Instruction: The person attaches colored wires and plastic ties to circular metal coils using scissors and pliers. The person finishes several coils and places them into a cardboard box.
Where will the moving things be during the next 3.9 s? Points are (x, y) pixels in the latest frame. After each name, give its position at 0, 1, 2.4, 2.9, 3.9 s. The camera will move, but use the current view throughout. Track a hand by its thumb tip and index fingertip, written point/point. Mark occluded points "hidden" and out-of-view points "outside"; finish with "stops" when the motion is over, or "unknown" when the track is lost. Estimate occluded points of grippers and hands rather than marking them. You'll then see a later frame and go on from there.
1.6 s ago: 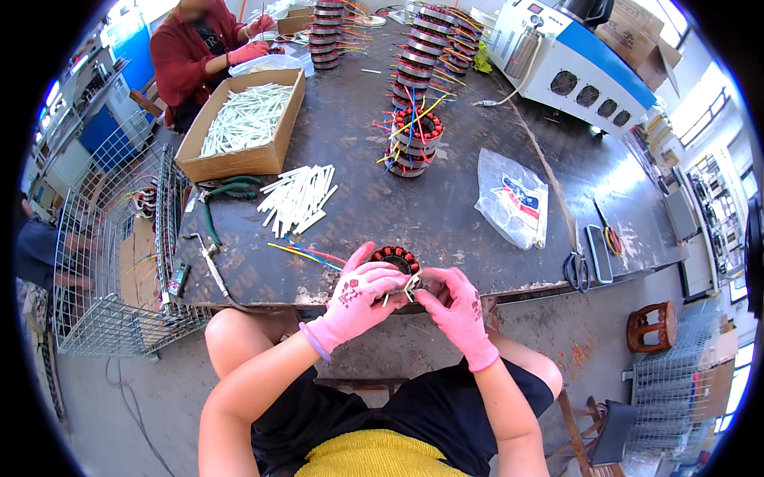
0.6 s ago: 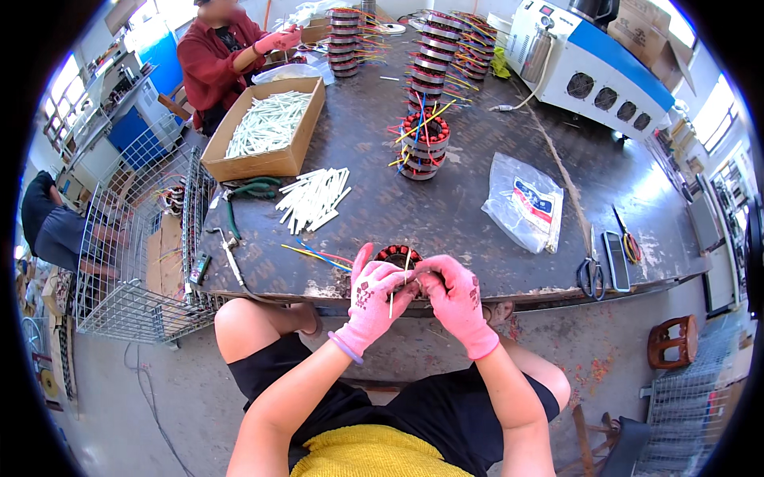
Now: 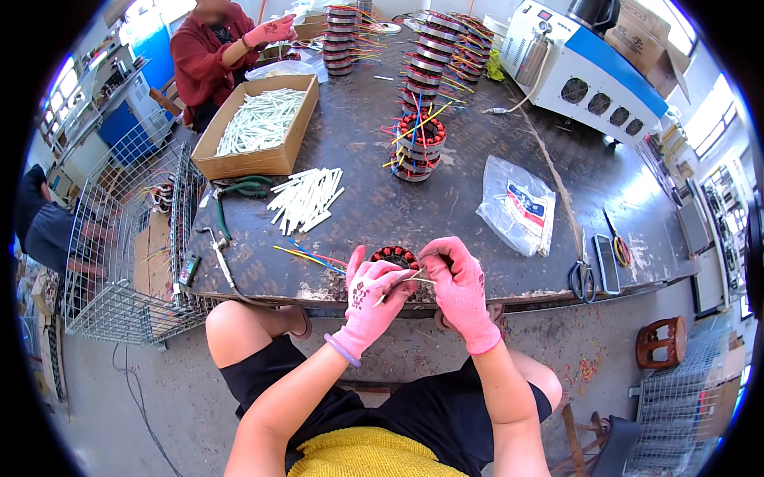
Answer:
red wound coil with sleeved, tied wires: (394, 268) (400, 273) (378, 265) (390, 269) (387, 270)
large dark-handled scissors: (581, 271) (581, 271) (582, 267) (461, 336) (387, 328)
left hand: (411, 288)/(408, 275) (418, 303)/(409, 291) (345, 275)/(365, 243) (379, 289)/(368, 263) (336, 269)/(349, 276)
right hand: (427, 259)/(424, 253) (411, 266)/(406, 266) (573, 276)/(581, 280) (450, 362)/(420, 354) (396, 335)/(362, 366)

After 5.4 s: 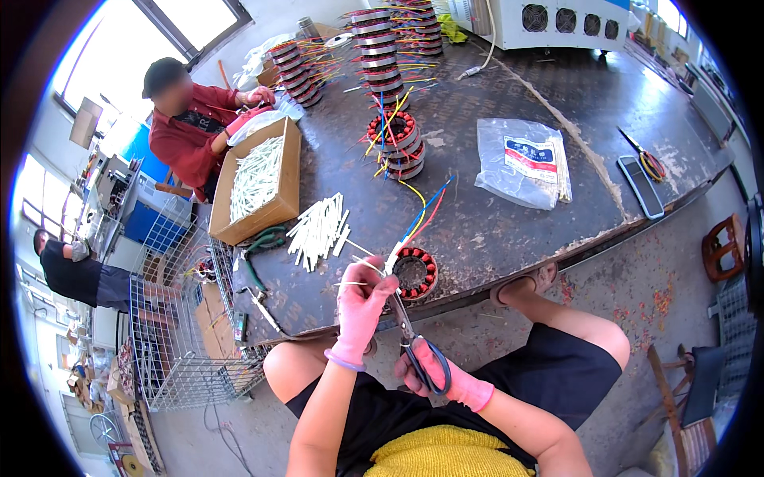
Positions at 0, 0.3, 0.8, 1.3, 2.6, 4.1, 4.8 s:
red wound coil with sleeved, tied wires: (412, 273) (412, 274) (412, 274) (413, 274) (411, 272) (412, 260) (222, 320)
large dark-handled scissors: (409, 337) (402, 331) (401, 333) (394, 326) (529, 305) hidden hidden
thin white plastic tie ends: (355, 283) (339, 280) (335, 276) (341, 265) (312, 277) hidden hidden
left hand: (387, 275)/(381, 263) (357, 271)/(369, 277) (346, 262)/(361, 267) (357, 251)/(370, 251) (317, 260)/(336, 259) (393, 308)/(391, 300) (224, 322)/(222, 319)
right hand: (425, 340)/(400, 375) (415, 330)/(392, 369) (415, 333)/(395, 370) (412, 315)/(375, 358) (518, 282)/(513, 301) (428, 257)/(437, 250) (363, 313)/(353, 296)

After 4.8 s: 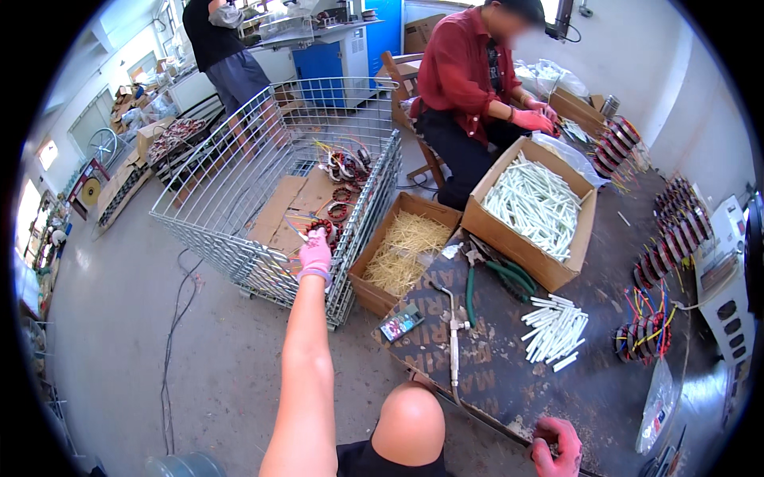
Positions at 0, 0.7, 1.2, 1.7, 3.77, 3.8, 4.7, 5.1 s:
red wound coil with loose colored wires: (629, 341) (629, 341) (644, 329) (574, 427) (566, 424) (562, 420) (571, 412) (572, 419)
left hand: (322, 239)/(322, 232) (587, 310)/(578, 246) (576, 347)/(571, 300) (579, 346)/(581, 307) (586, 367)/(589, 338) (586, 369)/(590, 343) (554, 426)/(558, 422) (555, 438)/(564, 425)
right hand: (537, 443)/(542, 423) (566, 446)/(568, 430) (652, 335)/(646, 344) (587, 425)/(593, 416) (566, 427)/(577, 428) (556, 419)/(570, 422) (596, 414)/(592, 407) (593, 430)/(592, 422)

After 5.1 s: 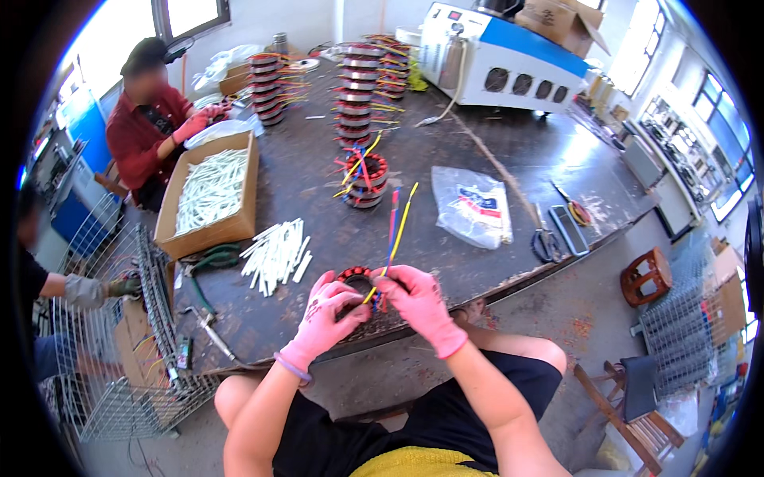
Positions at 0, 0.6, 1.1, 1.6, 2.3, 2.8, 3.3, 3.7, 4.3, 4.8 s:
red wound coil with loose colored wires: (357, 292) (358, 289) (356, 291) (358, 291) (374, 280) (376, 283) hidden hidden hidden hidden
left hand: (365, 317)/(360, 301) (375, 311)/(368, 300) (382, 311)/(376, 300) (386, 311)/(381, 300) (399, 290)/(391, 285) (403, 293)/(392, 291) (400, 285)/(393, 265) (402, 319)/(410, 305) (384, 297)/(392, 285) (394, 298)/(397, 283)
right hand: (376, 283)/(372, 278) (378, 294)/(376, 286) (381, 276)/(371, 272) (386, 275)/(374, 275) (278, 297)/(304, 225) (250, 286)/(282, 225) (216, 187)/(222, 183) (218, 217)/(230, 197) (223, 190)/(228, 186) (228, 161)/(233, 161)

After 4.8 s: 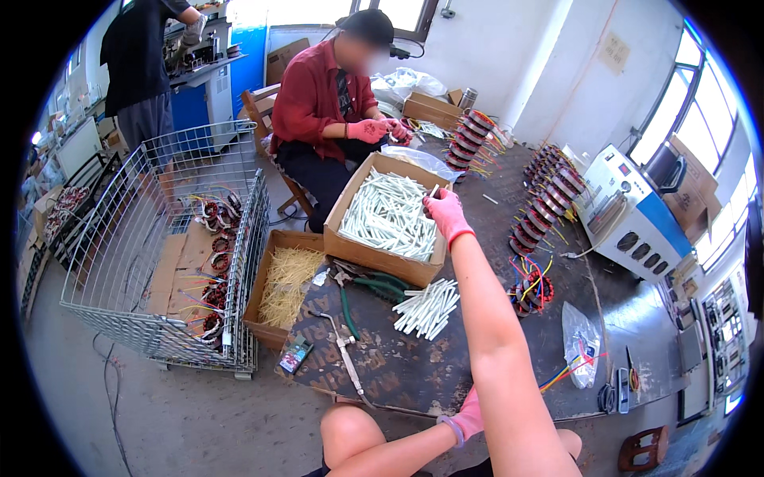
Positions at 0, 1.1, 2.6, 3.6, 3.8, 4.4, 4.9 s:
white insulating sleeve: (432, 193) (569, 349) (552, 381) (545, 382) (544, 380) (592, 336) (553, 387)
white insulating sleeve: hidden (570, 373) (545, 386) (548, 385) (547, 383) (595, 345) (557, 389)
white insulating sleeve: hidden (557, 377) (534, 387) (527, 384) (524, 383) (422, 439) (422, 439)
left hand: (516, 400)/(513, 387) (500, 398)/(496, 391) (498, 398)/(495, 395) (493, 402)/(494, 396) (504, 394)/(513, 390) (514, 386)/(517, 389) (518, 385)/(520, 386)
right hand: (421, 197)/(423, 199) (574, 369)/(571, 361) (547, 392)/(554, 387) (541, 386)/(539, 380) (543, 381)/(539, 378) (600, 330)/(584, 329) (562, 383)/(546, 379)

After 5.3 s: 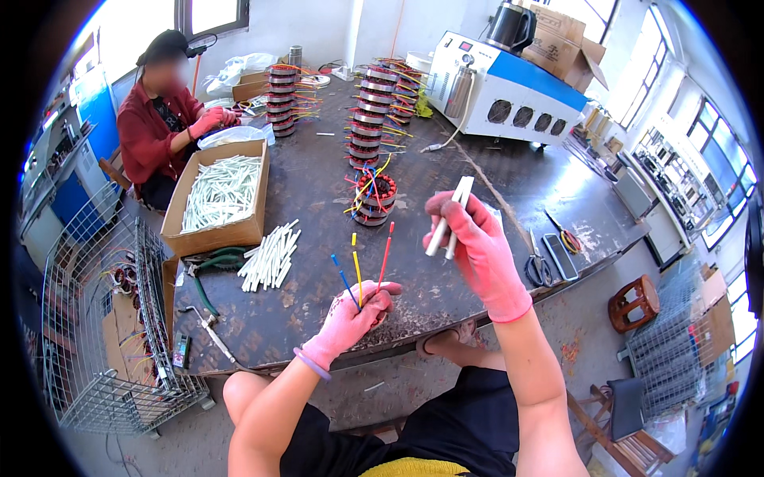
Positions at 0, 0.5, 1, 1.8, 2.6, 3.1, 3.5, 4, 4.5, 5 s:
white insulating sleeve: (444, 218) (421, 194) (426, 195) (385, 282) (376, 291) (383, 299) (380, 300) (378, 301) hidden hidden
white insulating sleeve: (458, 219) (448, 179) (450, 188) (402, 278) (384, 305) (389, 312) (388, 309) (387, 313) (452, 303) (420, 233)
left hand: (385, 298)/(395, 296) (384, 299)/(388, 307) (384, 298)/(393, 300) (384, 300)/(391, 293) (378, 278)/(388, 264) (390, 275)/(397, 275) (384, 270)/(391, 267) (381, 274)/(392, 270) (380, 287)/(377, 264) (376, 290)/(379, 278)
right hand: (451, 203)/(429, 204) (423, 186)/(414, 186) (423, 197)/(423, 197) (381, 284)/(387, 273) (372, 308)/(377, 299) (383, 317)/(384, 304) (379, 316)/(388, 307) (377, 316)/(381, 308) (450, 279)/(421, 283) (380, 262)/(380, 248)

